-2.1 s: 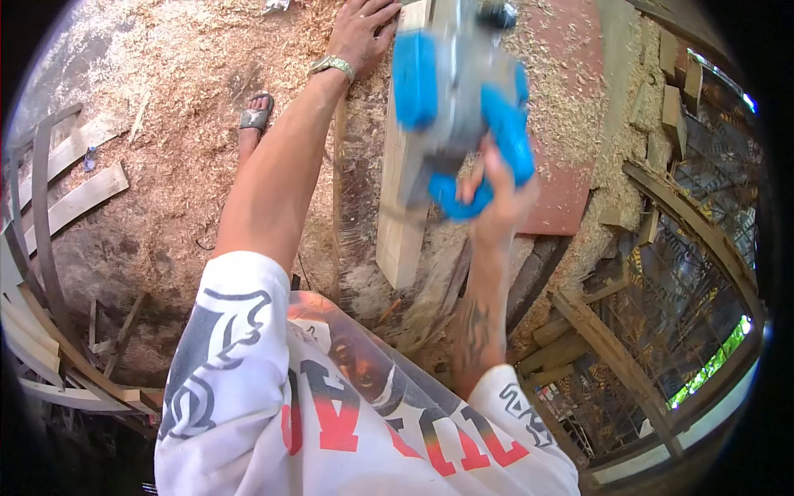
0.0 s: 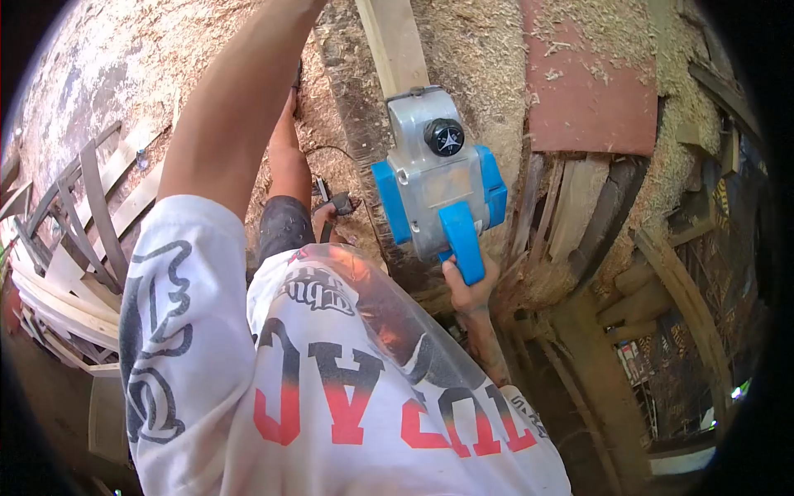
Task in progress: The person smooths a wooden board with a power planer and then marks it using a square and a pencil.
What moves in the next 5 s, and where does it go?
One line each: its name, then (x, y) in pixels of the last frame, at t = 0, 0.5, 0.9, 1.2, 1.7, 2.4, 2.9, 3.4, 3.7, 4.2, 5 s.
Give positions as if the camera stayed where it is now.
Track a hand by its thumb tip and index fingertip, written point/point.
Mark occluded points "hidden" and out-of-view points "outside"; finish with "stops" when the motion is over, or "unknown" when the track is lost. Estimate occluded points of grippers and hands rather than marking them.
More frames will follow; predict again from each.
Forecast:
blue and silver power planer: hidden hidden hidden outside outside outside (467, 322) (475, 360) (462, 357) (461, 348) (452, 347)
pale wooden board: (397, 52) (397, 52) (397, 52) (397, 52) (397, 52) (397, 52) (398, 52) (431, 48) (433, 61) (385, 71) (353, 70)

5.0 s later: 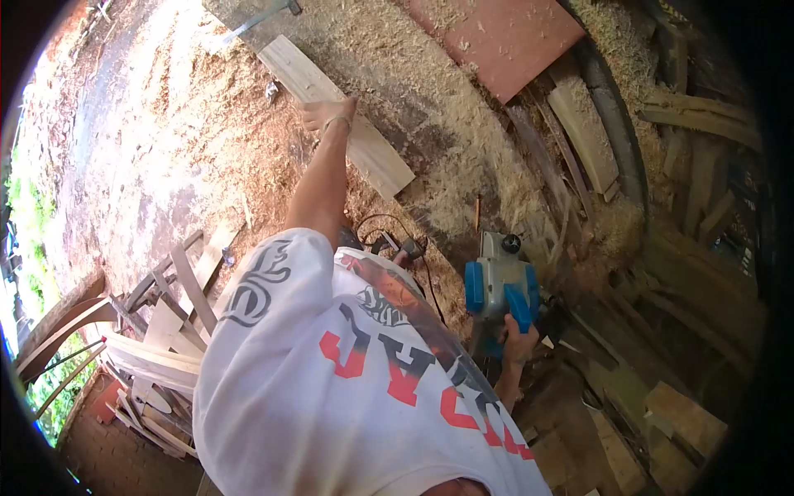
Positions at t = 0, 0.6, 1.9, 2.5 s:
blue and silver power planer: (504, 280) (511, 286) (444, 215) (424, 179)
pale wooden board: (339, 114) (374, 124) (366, 105) (356, 92)
left hand: (355, 97)/(297, 112) (362, 134)/(398, 104) (327, 40)/(323, 24) (295, 46)/(291, 34)
right hand: (510, 315)/(510, 316) (514, 317)/(513, 325) (459, 258)/(466, 259) (441, 218)/(448, 218)

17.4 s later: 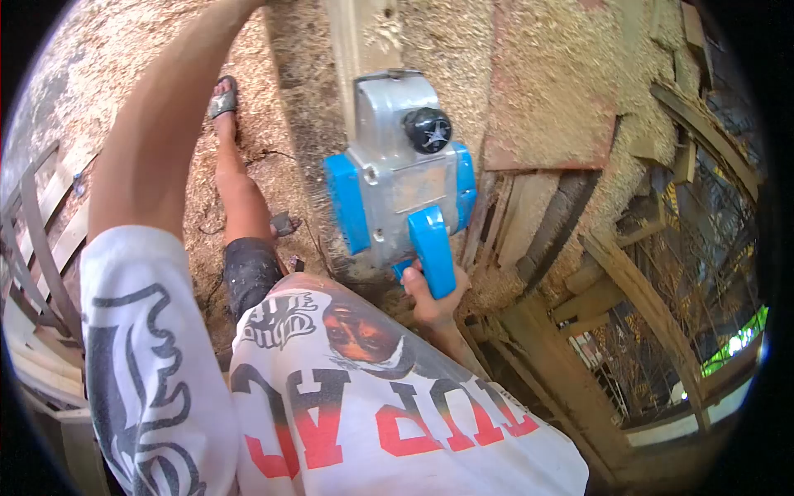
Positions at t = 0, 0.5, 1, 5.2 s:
blue and silver power planer: hidden (404, 130) (399, 35) hidden

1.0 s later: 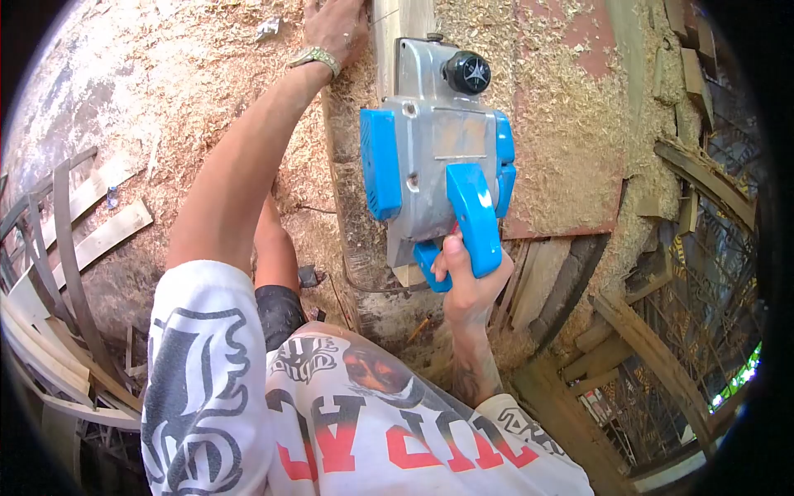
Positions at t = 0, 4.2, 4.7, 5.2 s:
blue and silver power planer: (442, 139) hidden hidden (437, 162)

